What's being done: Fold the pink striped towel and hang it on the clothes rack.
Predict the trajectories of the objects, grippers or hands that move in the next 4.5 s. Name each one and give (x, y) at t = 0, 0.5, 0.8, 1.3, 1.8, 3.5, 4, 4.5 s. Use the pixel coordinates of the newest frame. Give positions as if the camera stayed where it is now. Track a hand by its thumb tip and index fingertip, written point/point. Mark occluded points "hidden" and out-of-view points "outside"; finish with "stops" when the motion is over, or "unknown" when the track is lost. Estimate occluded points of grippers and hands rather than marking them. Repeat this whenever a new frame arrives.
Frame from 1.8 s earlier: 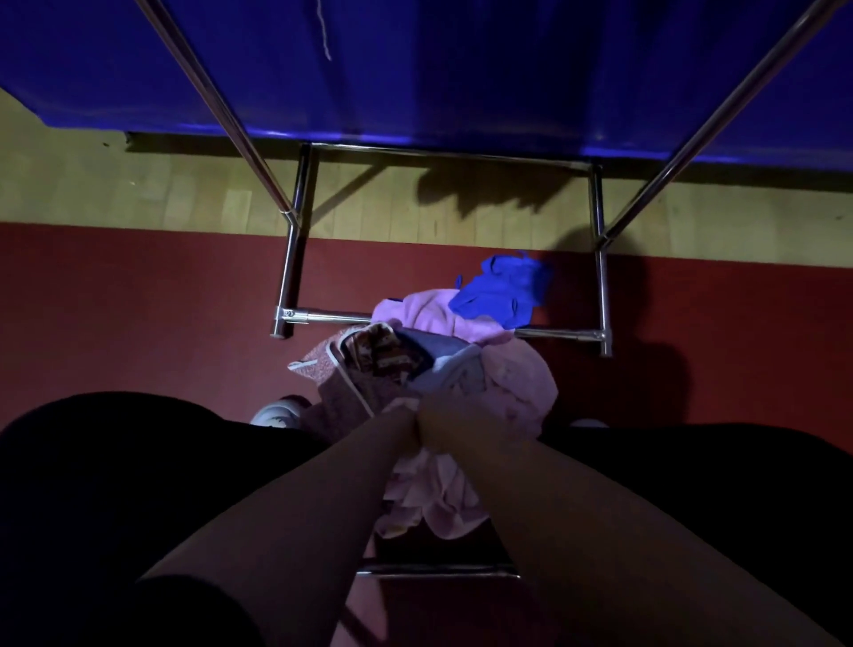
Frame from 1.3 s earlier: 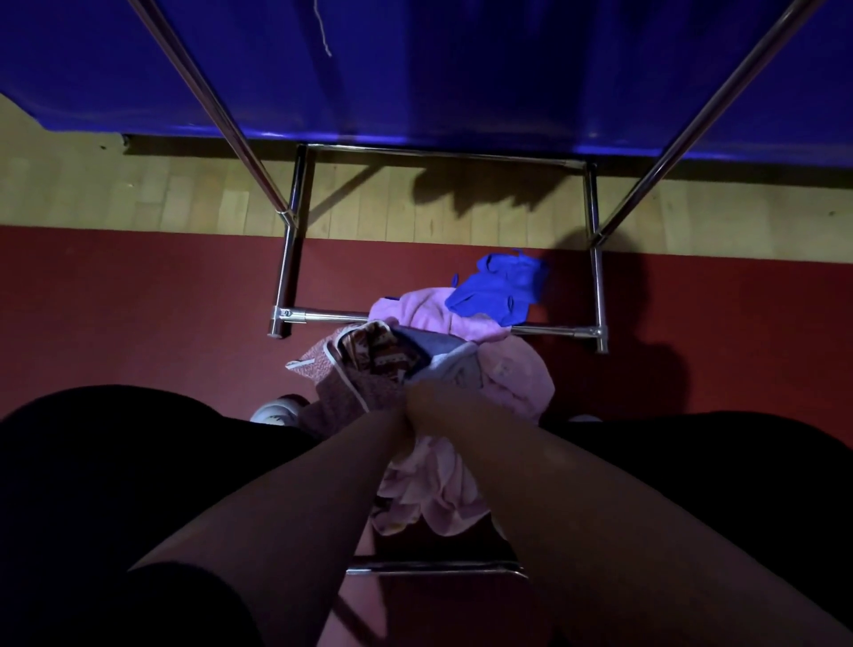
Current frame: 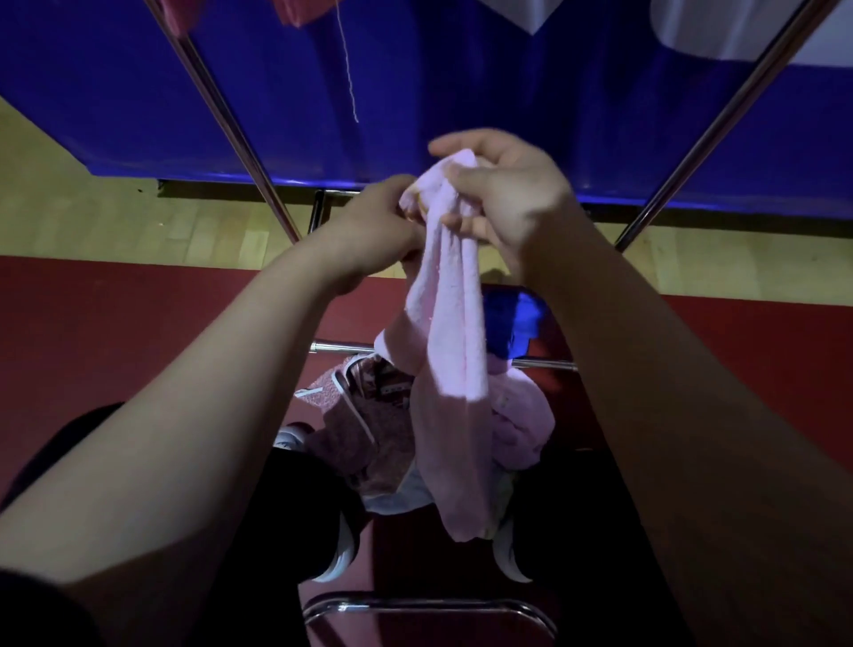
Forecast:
pink striped towel: (448, 334) (453, 333) (453, 302) (474, 295) (464, 280) (555, 480) hidden (462, 602)
left hand: (428, 241)/(440, 224) (446, 185)/(429, 182) (461, 185)/(431, 182) (471, 199)/(469, 186) (388, 164)/(383, 181) unknown
right hand: (453, 178)/(436, 159) (425, 245)/(431, 197) (475, 154)/(491, 188) (490, 102)/(482, 144) (556, 107)/(535, 106) unknown

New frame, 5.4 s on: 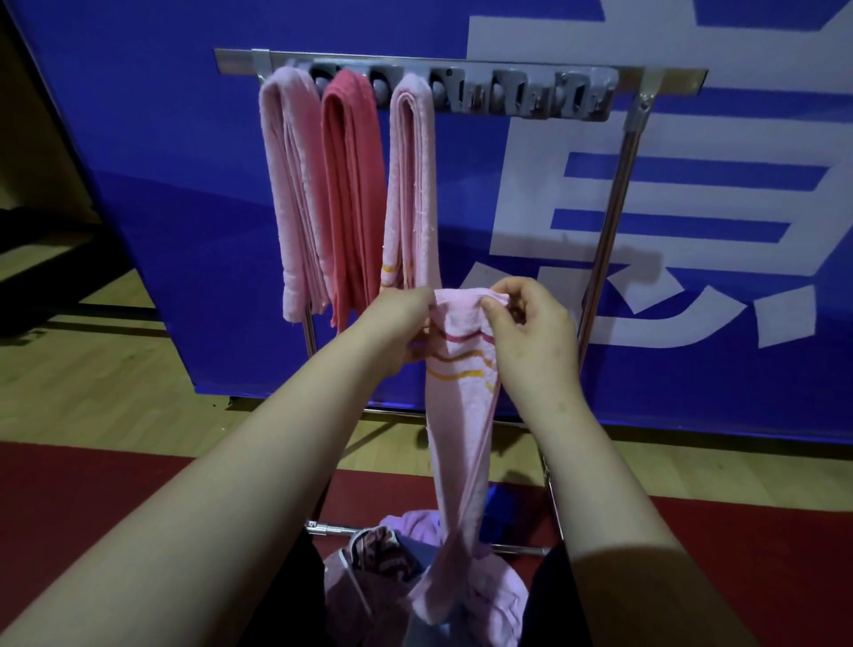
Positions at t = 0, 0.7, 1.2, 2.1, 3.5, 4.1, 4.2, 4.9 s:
pink striped towel: (460, 440) (455, 438) (426, 403) (492, 454) (458, 440) (464, 442) (463, 443) (448, 407)
left hand: (427, 311)/(444, 306) (387, 309)/(380, 309) (381, 266)/(374, 272) (425, 357)/(479, 330) (461, 320)/(464, 305) (456, 314)/(458, 317) (466, 317)/(463, 315) (450, 292)/(448, 274)
right hand: (490, 299)/(486, 293) (497, 321)/(494, 306) (521, 293)/(521, 280) (549, 290)/(541, 282) (465, 314)/(459, 311) (498, 295)/(503, 275) (502, 296)/(509, 274) (470, 296)/(470, 281)

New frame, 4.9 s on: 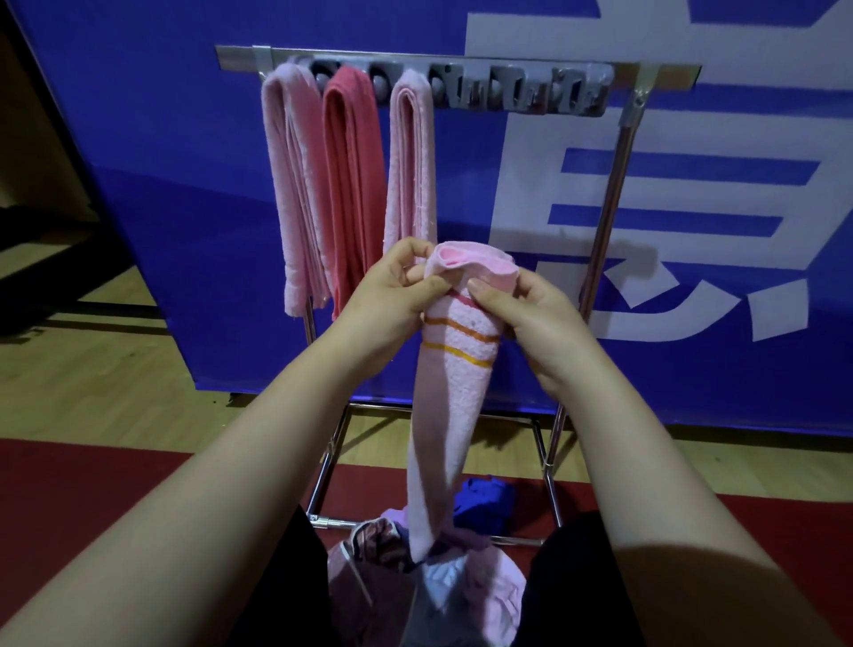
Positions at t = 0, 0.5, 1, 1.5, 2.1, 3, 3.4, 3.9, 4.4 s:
pink striped towel: (449, 394) (449, 413) (457, 390) (444, 400) (434, 425) (456, 462) (458, 432) (461, 410) (463, 376)
left hand: (451, 282)/(449, 265) (447, 280)/(447, 266) (479, 449)/(471, 425) (434, 413)/(429, 414) (446, 340)/(451, 341) (456, 399)/(452, 353) (468, 351)/(445, 342) (452, 318)/(438, 312) (470, 264)/(459, 263)
right hand: (471, 286)/(470, 272) (469, 263)/(462, 267) (484, 224)/(474, 227) (592, 281)/(592, 288) (469, 403)/(467, 349) (467, 362)/(460, 339) (483, 341)/(478, 320) (477, 325)/(474, 312) (490, 281)/(493, 266)

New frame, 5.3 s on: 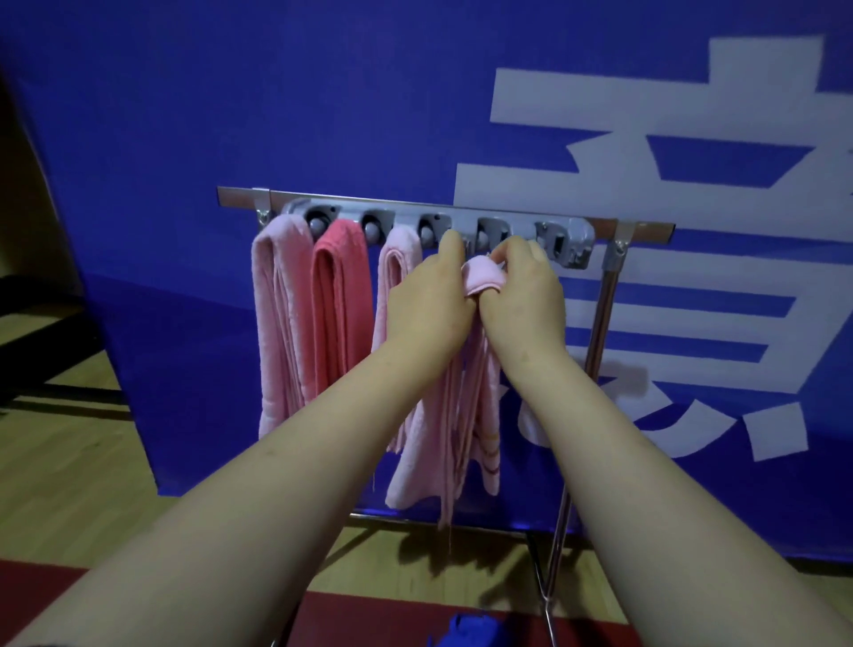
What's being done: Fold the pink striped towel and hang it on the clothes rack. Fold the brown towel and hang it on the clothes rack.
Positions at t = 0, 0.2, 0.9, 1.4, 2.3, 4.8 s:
pink striped towel: (456, 400) (466, 357) (457, 330) (453, 354) (459, 317) hidden
left hand: (465, 275)/(457, 266) (444, 243)/(447, 226) (438, 246)/(448, 231) (457, 280)/(446, 268) (443, 413)/(447, 409) outside
right hand: (492, 277)/(491, 264) (502, 251)/(490, 236) (492, 252)/(479, 235) (476, 279)/(481, 264) (459, 403)/(462, 402) outside

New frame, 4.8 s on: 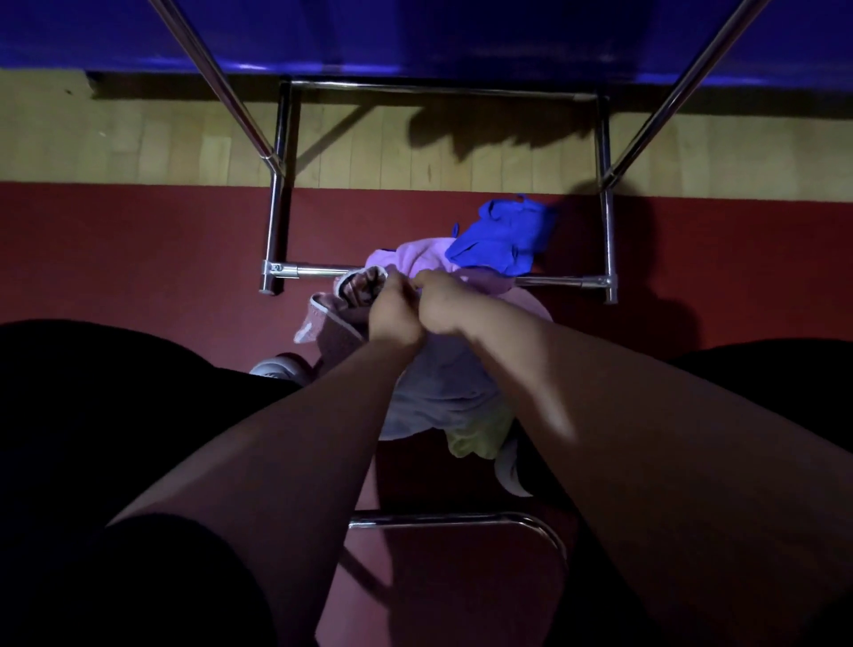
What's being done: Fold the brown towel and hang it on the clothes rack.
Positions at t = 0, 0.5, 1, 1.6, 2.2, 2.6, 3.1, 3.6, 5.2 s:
brown towel with white edge: (346, 320) (400, 250) (450, 121) (431, 188) (499, 100) (445, 118) (454, 118) (563, 1) hidden
left hand: (422, 295)/(419, 285) (423, 158)/(412, 131) (271, 75)/(284, 35) (453, 69)/(427, 22) (451, 136)/(471, 68) outside (432, 101)/(413, 81) outside unknown
right hand: (424, 297)/(417, 291) (466, 155)/(438, 139) outside (418, 130)/outside outside outside outside unknown

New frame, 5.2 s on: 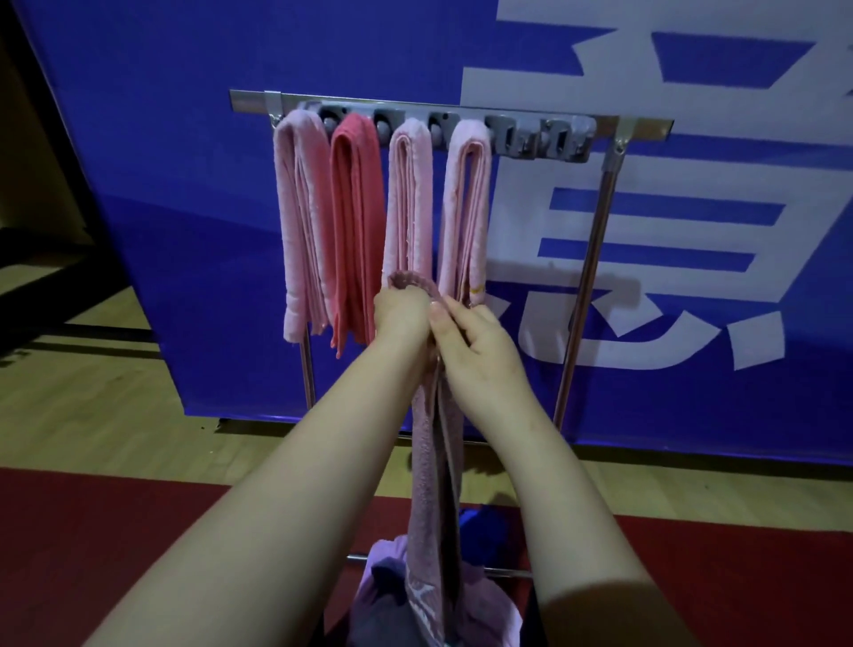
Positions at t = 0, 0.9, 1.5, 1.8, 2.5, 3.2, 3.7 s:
brown towel with white edge: (435, 460) (436, 452) (443, 446) (437, 433) (431, 424) (461, 436) (447, 443)
left hand: (417, 289)/(417, 295) (412, 306)/(426, 304) (368, 303)/(379, 291) (372, 289)/(372, 275) (371, 277)/(404, 279) (426, 283)/(405, 275) (430, 310)/(456, 295)
right hand: (435, 303)/(435, 288) (483, 323)/(477, 305) (504, 308)/(497, 295) (505, 302)/(501, 293) (507, 285)/(504, 280) (535, 277)/(533, 274) (510, 297)/(509, 297)

